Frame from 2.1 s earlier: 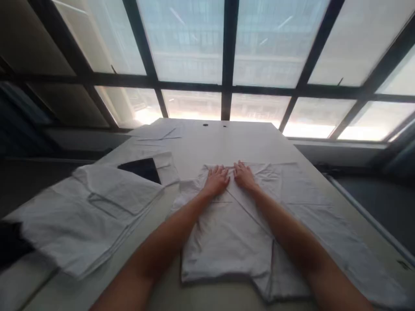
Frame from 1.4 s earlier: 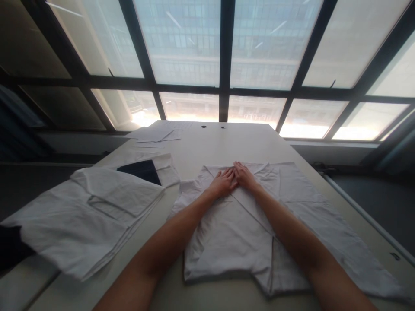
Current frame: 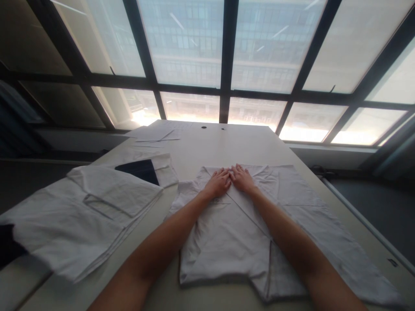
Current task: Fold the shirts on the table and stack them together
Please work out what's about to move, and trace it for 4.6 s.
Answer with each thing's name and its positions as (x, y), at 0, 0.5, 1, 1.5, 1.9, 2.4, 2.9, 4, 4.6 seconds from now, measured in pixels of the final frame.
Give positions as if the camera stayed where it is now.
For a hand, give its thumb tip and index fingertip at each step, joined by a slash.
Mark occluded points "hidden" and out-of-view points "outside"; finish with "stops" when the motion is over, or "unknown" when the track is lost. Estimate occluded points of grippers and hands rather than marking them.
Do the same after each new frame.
left hand: (231, 182)/(233, 173) (232, 184)/(235, 176) (232, 182)/(234, 174) (225, 177)/(222, 170) (224, 176)/(220, 167) (231, 181)/(232, 173) stops
right hand: (231, 174)/(232, 167) (240, 172)/(243, 165) (229, 174)/(225, 168) (235, 173)/(239, 166) (239, 171)/(243, 164) (232, 173)/(234, 166) (244, 168)/(249, 163) (237, 171)/(240, 165) (238, 169)/(241, 161)

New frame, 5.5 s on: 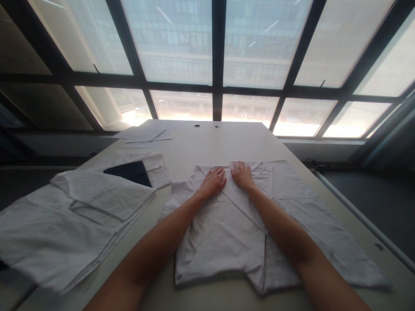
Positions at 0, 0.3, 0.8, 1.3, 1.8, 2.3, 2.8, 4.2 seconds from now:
left hand: (225, 179)/(226, 171) (225, 179)/(226, 171) (225, 179)/(226, 172) (239, 191)/(241, 182) unknown
right hand: (232, 169)/(234, 163) (236, 168)/(240, 164) (252, 164)/(256, 161) (254, 164)/(259, 161) (251, 159)/(258, 154) (238, 161)/(238, 157) (247, 176)/(245, 167) (264, 170)/(267, 166)

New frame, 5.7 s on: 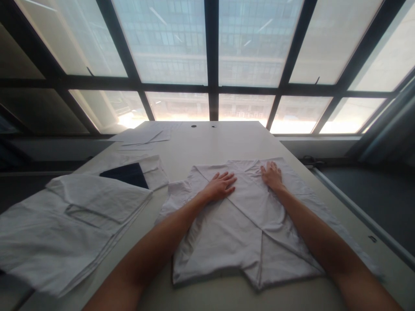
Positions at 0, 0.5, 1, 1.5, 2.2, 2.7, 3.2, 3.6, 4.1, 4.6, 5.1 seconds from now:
right hand: (262, 166)/(266, 161) (251, 172)/(251, 166) (266, 167)/(271, 164) (278, 165)/(283, 163) (257, 170)/(257, 164) (264, 165)/(266, 160) (252, 172)/(250, 165) (254, 171)/(253, 165) (262, 168)/(265, 164) (251, 173)/(250, 166) (257, 170)/(258, 163)

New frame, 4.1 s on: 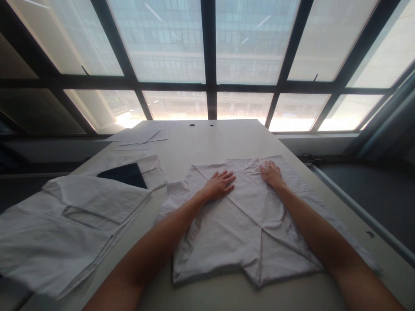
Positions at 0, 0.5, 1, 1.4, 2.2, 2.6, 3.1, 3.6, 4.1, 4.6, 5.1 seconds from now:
right hand: (261, 166)/(264, 162) (250, 171)/(249, 164) (256, 168)/(257, 162) (261, 167)/(265, 162) (255, 168)/(256, 162) (260, 167)/(264, 162) (251, 171)/(250, 164) (261, 167)/(264, 162) (257, 165)/(256, 158) (252, 169)/(252, 163) (259, 166)/(261, 161)

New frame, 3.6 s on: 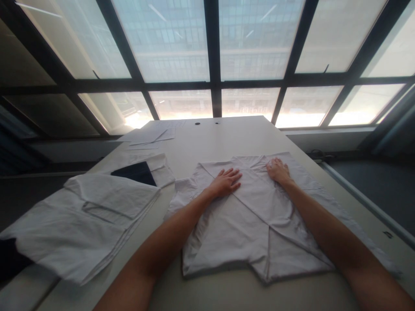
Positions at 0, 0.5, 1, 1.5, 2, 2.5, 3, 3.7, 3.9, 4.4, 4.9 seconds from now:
right hand: (267, 165)/(271, 160) (264, 162)/(263, 155) (259, 166)/(258, 160) (266, 164)/(268, 158) (249, 176)/(244, 167) (250, 173)/(247, 166) (251, 173)/(248, 165) (230, 167)/(231, 160) (232, 166)/(235, 158) stops

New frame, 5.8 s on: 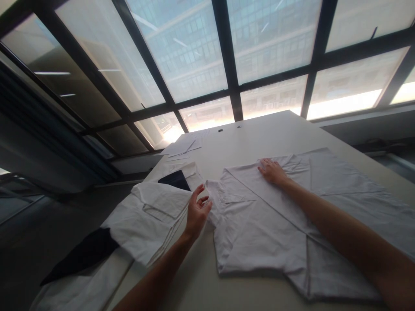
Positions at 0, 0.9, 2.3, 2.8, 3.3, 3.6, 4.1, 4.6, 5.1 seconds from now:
white collared shirt, partly folded: (289, 216) (289, 215) (290, 216) (290, 216) (290, 217) (290, 217) (289, 216) (287, 214) (281, 211)
left hand: (212, 201)/(204, 186) (235, 207)/(234, 191) (253, 213)/(248, 193) (241, 195)/(236, 184) (247, 205)/(240, 187) (247, 205)/(239, 187) (246, 204)/(239, 187) (244, 200)/(239, 184) (234, 196)/(231, 181)

